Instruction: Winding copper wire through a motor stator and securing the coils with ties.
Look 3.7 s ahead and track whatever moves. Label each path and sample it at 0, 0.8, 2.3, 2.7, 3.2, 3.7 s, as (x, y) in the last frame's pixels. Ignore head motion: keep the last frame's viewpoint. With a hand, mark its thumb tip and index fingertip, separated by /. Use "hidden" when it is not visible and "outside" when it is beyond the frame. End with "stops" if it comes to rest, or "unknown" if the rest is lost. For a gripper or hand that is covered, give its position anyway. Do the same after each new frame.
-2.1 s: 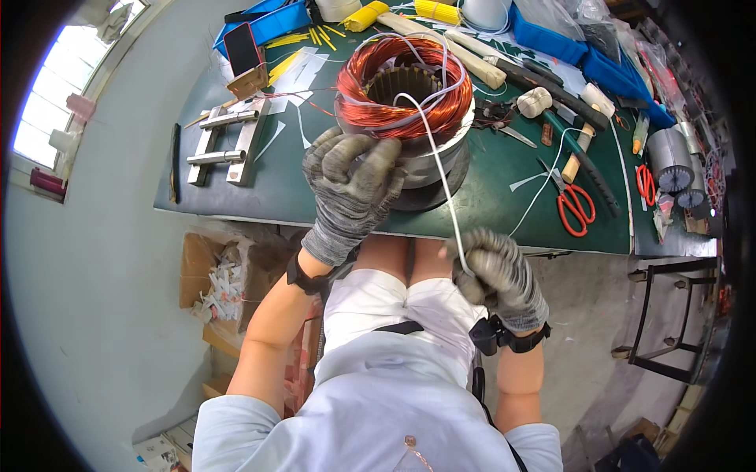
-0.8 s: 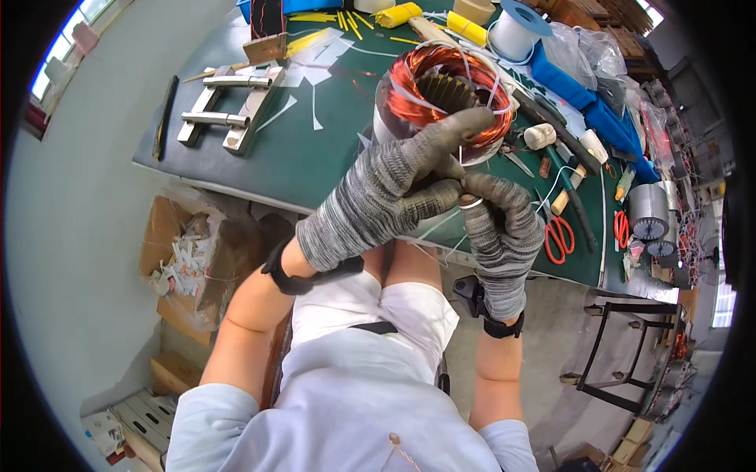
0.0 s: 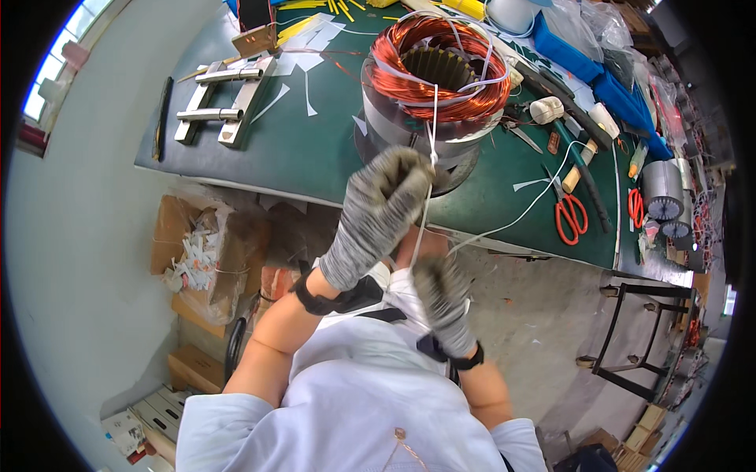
motor stator with copper coils: (435, 94) (435, 78) (436, 82) (439, 82) (442, 85) (440, 94)
white tie cord: (428, 195) (419, 143) (437, 166) (447, 134) (426, 206) (494, 207)
left hand: (419, 169)/(425, 174) (408, 103)/(423, 81) (438, 117)/(431, 85) (440, 113)/(445, 86) (440, 119)/(447, 90) (424, 108)/(433, 85)
right hand: (422, 273)/(421, 261) (447, 138)/(447, 107) (462, 181)/(458, 163) (458, 157)/(473, 139) (500, 173)/(492, 168) (510, 191)/(495, 180)

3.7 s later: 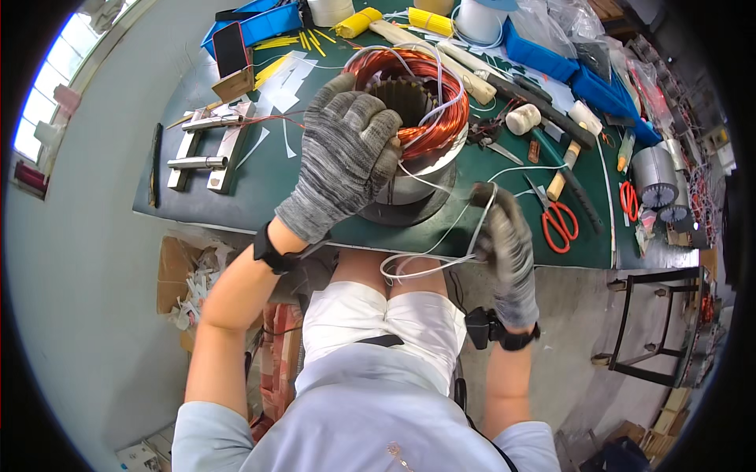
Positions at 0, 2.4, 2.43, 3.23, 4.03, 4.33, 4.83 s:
motor stator with copper coils: (408, 124) (383, 112) (383, 109) (371, 105) (404, 119) (410, 124) (426, 130)
white tie cord: (472, 230) (489, 253) (482, 256) (435, 187) (400, 224) (427, 183) (410, 244)
left hand: (388, 143)/(394, 120) (415, 170)/(426, 155) (416, 173)/(423, 156) (394, 169)/(394, 156) (407, 173)/(397, 140) (398, 155)/(397, 130) (391, 156)/(392, 138)
right hand: (486, 213)/(471, 203) (518, 291)/(520, 283) (526, 281)/(530, 270) (471, 142)/(463, 141) (403, 221)/(392, 217) (484, 209)/(470, 198) (489, 339)/(495, 329)

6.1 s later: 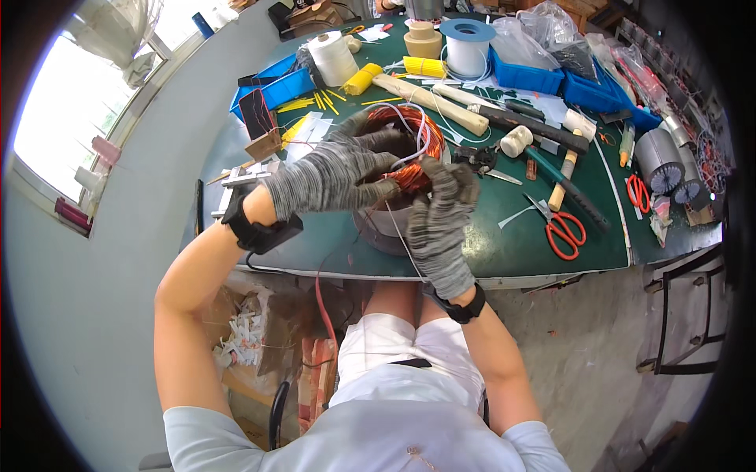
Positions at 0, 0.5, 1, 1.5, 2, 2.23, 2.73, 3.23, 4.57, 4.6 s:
motor stator with copper coils: (399, 159) (407, 164) (406, 168) (389, 168) (370, 182) (382, 171) (388, 158) (378, 159) (384, 165) (384, 166)
white tie cord: (399, 230) (436, 227) (479, 261) (411, 239) (437, 229) (444, 203) (411, 282) (405, 232) (407, 265) (406, 266)
left hand: (387, 192)/(395, 160) (392, 184)/(392, 152) (387, 186)/(392, 167) (396, 185)/(401, 163) (425, 277)/(428, 255) (420, 180)/(409, 151) (421, 197)/(411, 186) (379, 176)/(396, 171) (394, 187)/(403, 170) (395, 186)/(403, 169)
right hand: (432, 191)/(431, 153) (463, 210)/(458, 198) (587, 399)/(596, 393) (436, 193)/(447, 184) (476, 219)/(449, 222) (467, 236)/(456, 229) (438, 233)/(440, 242) (434, 231)/(421, 233) (429, 235)/(414, 233) (429, 236)/(414, 233)

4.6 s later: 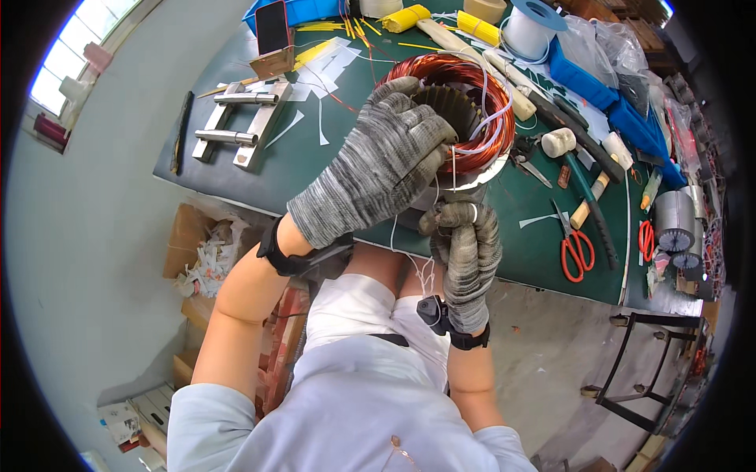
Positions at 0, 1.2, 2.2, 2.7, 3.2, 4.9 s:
motor stator with copper coils: (443, 130) (457, 137) (455, 132) (448, 130) (444, 142) (440, 133)
white tie cord: (425, 254) (433, 238) (426, 215) (449, 217) (497, 194) (508, 231)
left hand: (436, 153)/(452, 137) (434, 164)/(440, 134) (440, 161)/(459, 60) (448, 167)/(449, 125) (448, 160)/(448, 120) (341, 228)/(341, 218)
right hand: (460, 225)/(442, 215) (499, 388)/(503, 378) (512, 127)/(524, 81) (477, 195)/(489, 189) (546, 243)/(530, 221) (551, 428)/(559, 422)

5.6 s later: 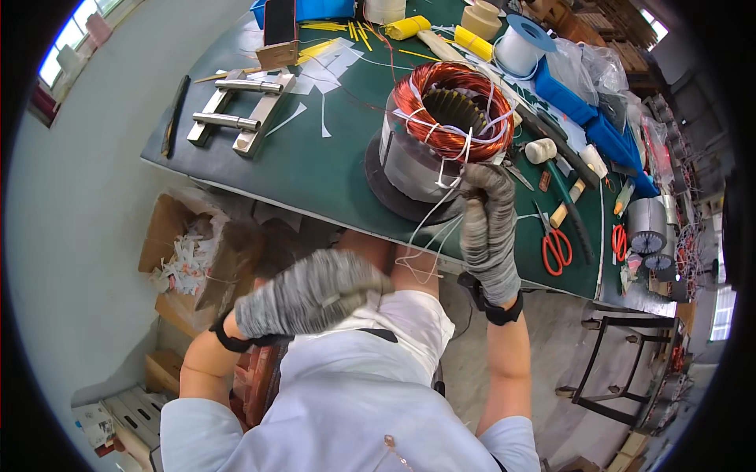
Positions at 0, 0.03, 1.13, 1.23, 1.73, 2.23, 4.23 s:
white tie cord: (437, 212) (438, 213) (460, 248) (446, 242) (446, 229) (445, 188) (479, 179)
left hand: (364, 306)/(385, 289) (365, 295)/(388, 274) (437, 140)/(463, 121) (433, 141)/(459, 126) (358, 87)/(282, 33) unknown
right hand: (467, 193)/(464, 178) (470, 192)/(467, 176) (490, 404)/(489, 400) (482, 400)/(482, 398) (481, 175)/(497, 174) (504, 198)/(500, 187) (398, 327)/(422, 315)

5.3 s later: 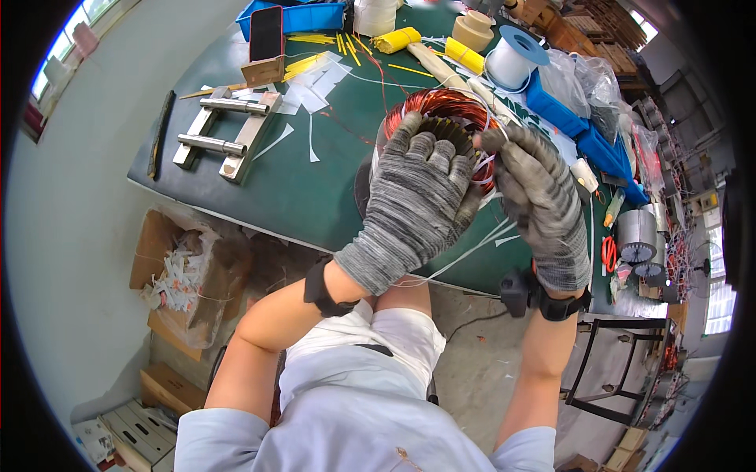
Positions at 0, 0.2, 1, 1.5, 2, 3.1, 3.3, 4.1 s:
motor stator with copper coils: (435, 147) (427, 146) (466, 168) (458, 176) (452, 173) (451, 178) (451, 183) (446, 158)
white tie cord: (484, 236) (467, 228) (454, 248) (450, 249) (453, 247) (448, 250) (447, 250) (484, 226)
left hand: (461, 191)/(458, 164) (466, 198)/(459, 166) (461, 157)/(472, 141) (479, 148)/(479, 135) (481, 148)/(473, 136) (481, 146)/(495, 125) (476, 144)/(495, 123) (429, 201)/(444, 182)
right hand: (516, 157)/(489, 141) (530, 175)/(508, 169) (542, 223)/(519, 236) (542, 193)/(524, 200) (531, 200)/(514, 201) (541, 208)/(524, 220) (540, 210)/(522, 222) (515, 219)/(495, 207)

